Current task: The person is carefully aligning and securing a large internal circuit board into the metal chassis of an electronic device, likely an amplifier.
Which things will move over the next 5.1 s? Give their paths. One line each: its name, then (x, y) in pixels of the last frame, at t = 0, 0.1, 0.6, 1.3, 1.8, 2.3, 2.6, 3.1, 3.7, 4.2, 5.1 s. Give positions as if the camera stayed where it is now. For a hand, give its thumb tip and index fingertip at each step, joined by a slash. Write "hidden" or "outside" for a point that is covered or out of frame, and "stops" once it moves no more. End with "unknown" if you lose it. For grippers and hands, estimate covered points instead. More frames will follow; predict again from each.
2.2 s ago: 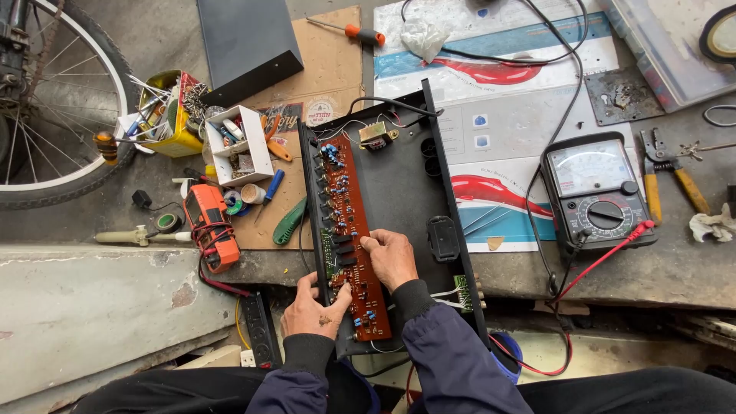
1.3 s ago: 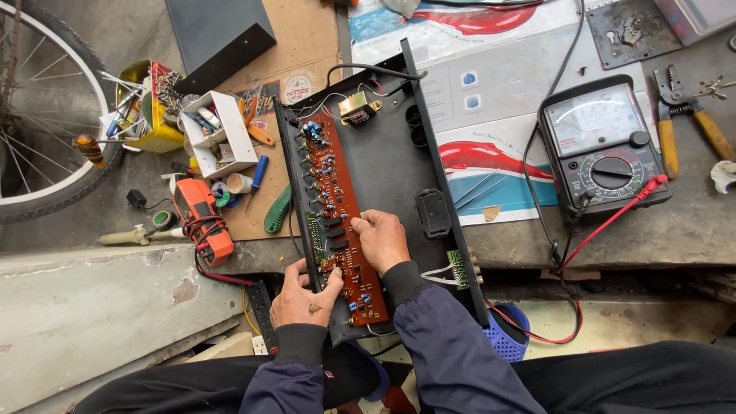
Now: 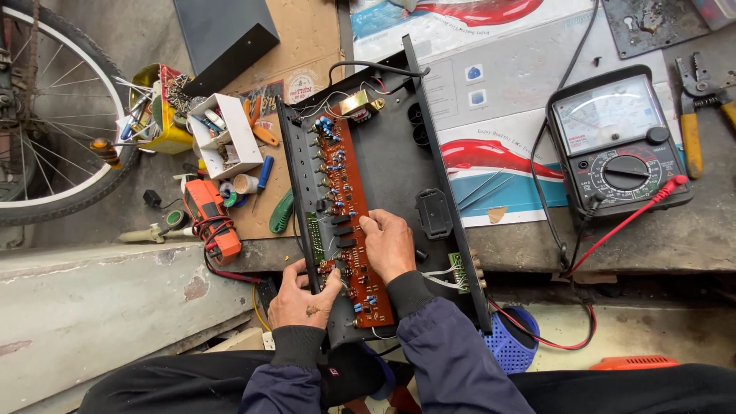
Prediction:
long red-brown circuit board: (352, 221) (351, 221) (349, 223) (348, 234) (347, 228) (342, 224) (341, 223) (333, 224) (351, 223) (343, 229) (344, 231)
open black metal amplifier chassis: (384, 198) (384, 198) (387, 199) (384, 210) (372, 210) (365, 205) (364, 204) (358, 209) (364, 207) (372, 211) (382, 208)
small black button cap: (322, 205) (322, 205) (322, 205) (322, 205) (322, 205) (330, 195) (336, 188) (347, 175) (377, 171) stops
right hand: (366, 221)/(366, 223) (365, 222)/(365, 222) (361, 224)/(364, 224) (359, 234)/(365, 230) (318, 215)/(314, 195) (323, 195)/(333, 198) (318, 198)/(324, 196) (354, 184)/(360, 161) (362, 265)/(380, 252) (357, 263)/(358, 260) (364, 264)/(364, 260)

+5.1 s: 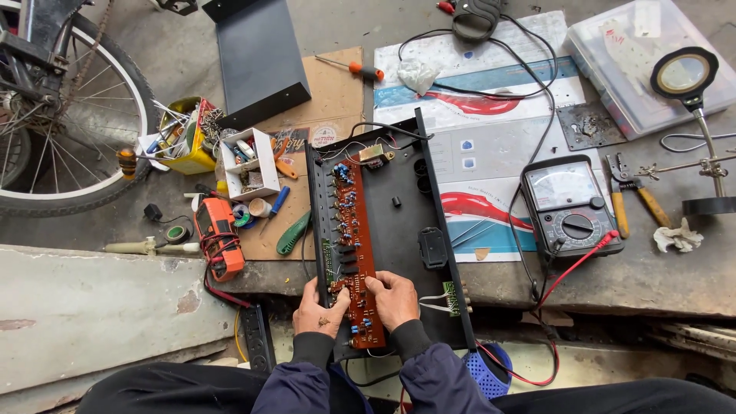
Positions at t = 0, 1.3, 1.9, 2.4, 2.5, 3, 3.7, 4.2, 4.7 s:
right hand: (371, 282)/(369, 281) (372, 276)/(362, 273) (373, 275)/(362, 272) (372, 273)/(362, 272) (373, 274)/(363, 273) (372, 273)/(362, 271) (370, 275)/(364, 270) (368, 282)/(358, 276) (367, 277)/(362, 268)

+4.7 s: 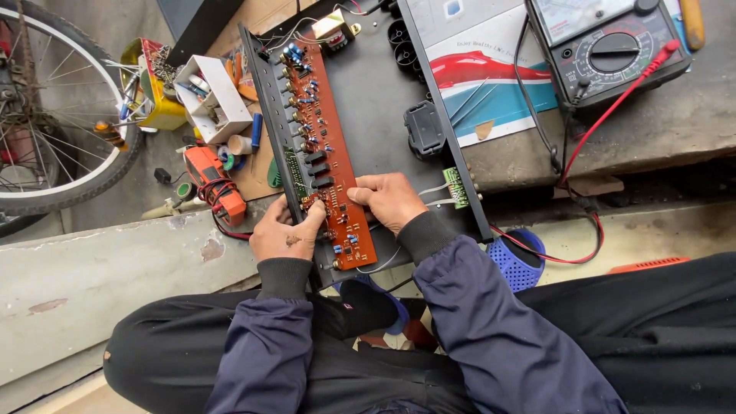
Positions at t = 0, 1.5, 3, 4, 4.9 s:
long red-brown circuit board: (329, 156) (336, 155) (350, 159) (346, 159) (321, 166)
open black metal amplifier chassis: (363, 136) (360, 137) (355, 154) (356, 151) (362, 148)
left hand: (326, 205)/(295, 197) (311, 206)/(287, 201) (307, 216)/(286, 208) (303, 212)/(275, 201) (313, 210)/(278, 200)
right hand: (354, 192)/(349, 184) (365, 181)/(358, 174) (380, 175)/(371, 169) (376, 180)/(370, 179) (342, 204)/(335, 194)

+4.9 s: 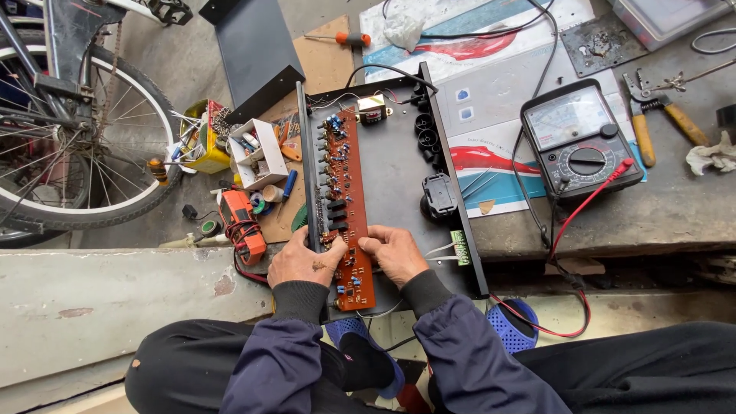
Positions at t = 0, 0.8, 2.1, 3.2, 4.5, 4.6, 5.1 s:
long red-brown circuit board: (348, 209) (352, 200) (372, 203) (370, 202) (370, 210) (370, 211) (364, 206)
right hand: (361, 243)/(355, 235) (369, 241)/(363, 230) (391, 219)/(390, 212) (397, 226)/(392, 223) (394, 244)/(390, 243) (393, 246)/(390, 243) (380, 249)/(374, 243)

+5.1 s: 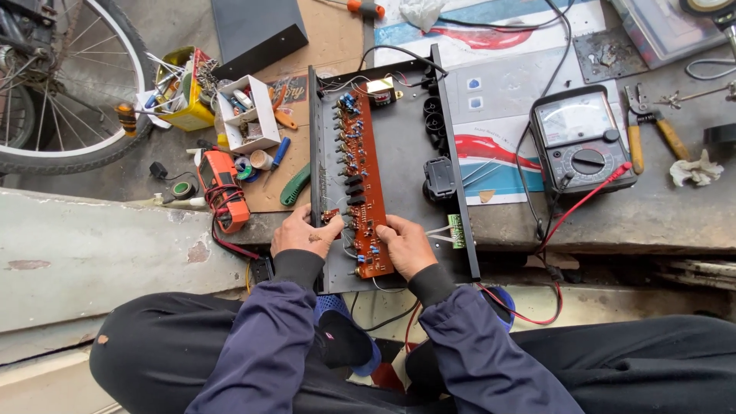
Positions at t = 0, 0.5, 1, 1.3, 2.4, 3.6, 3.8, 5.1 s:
open black metal amplifier chassis: (391, 175) (388, 173) (392, 170) (391, 171) (391, 167) (387, 174) (379, 178) (356, 186)
small red-brown circuit board: (330, 214) (328, 214) (331, 213) (331, 214) (334, 212) (330, 217) (327, 221) (319, 223)
left hand: (339, 222)/(315, 213) (341, 220)/(316, 212) (342, 219)/(317, 211) (341, 220)/(316, 212) (345, 215)/(316, 208) (340, 225)/(316, 215) (332, 226)/(312, 216) (319, 229)/(311, 229)
right hand: (377, 229)/(370, 222) (386, 226)/(377, 223) (389, 221)/(379, 219) (394, 220)/(385, 216) (375, 225)/(372, 233) (400, 217)/(394, 208) (397, 214)/(393, 203) (401, 219)/(400, 208)

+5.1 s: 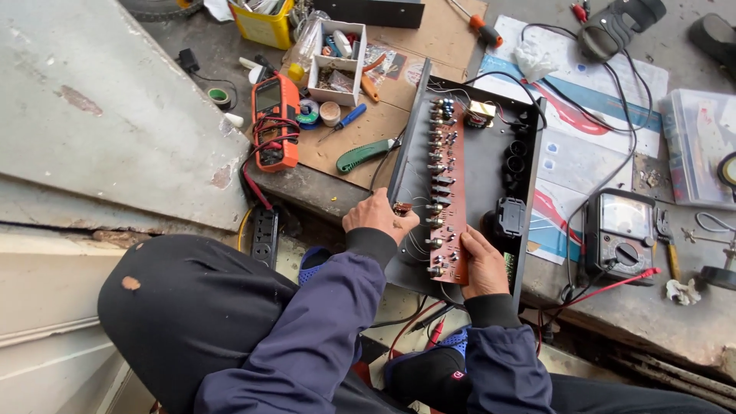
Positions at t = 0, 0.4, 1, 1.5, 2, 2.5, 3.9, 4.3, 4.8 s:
long red-brown circuit board: (450, 190) (445, 187) (449, 181) (455, 185) (450, 177) (452, 177) (439, 183) stops
open black metal amplifier chassis: (462, 191) (472, 194) (480, 186) (477, 185) (471, 183) (467, 181) (464, 192) stops
left hand: (406, 214)/(387, 209) (416, 215)/(389, 198) (425, 213)/(398, 193) (424, 213)/(395, 194) (423, 205)/(396, 187) (423, 207)/(397, 187) (417, 216)/(391, 192) (418, 216)/(391, 194) (416, 219)/(386, 196)
right hand: (467, 235)/(463, 224) (453, 234)/(453, 223) (448, 231)/(445, 220) (460, 230)/(453, 221) (443, 229)/(437, 222) (446, 221)/(437, 223) (443, 216)/(434, 213) stops

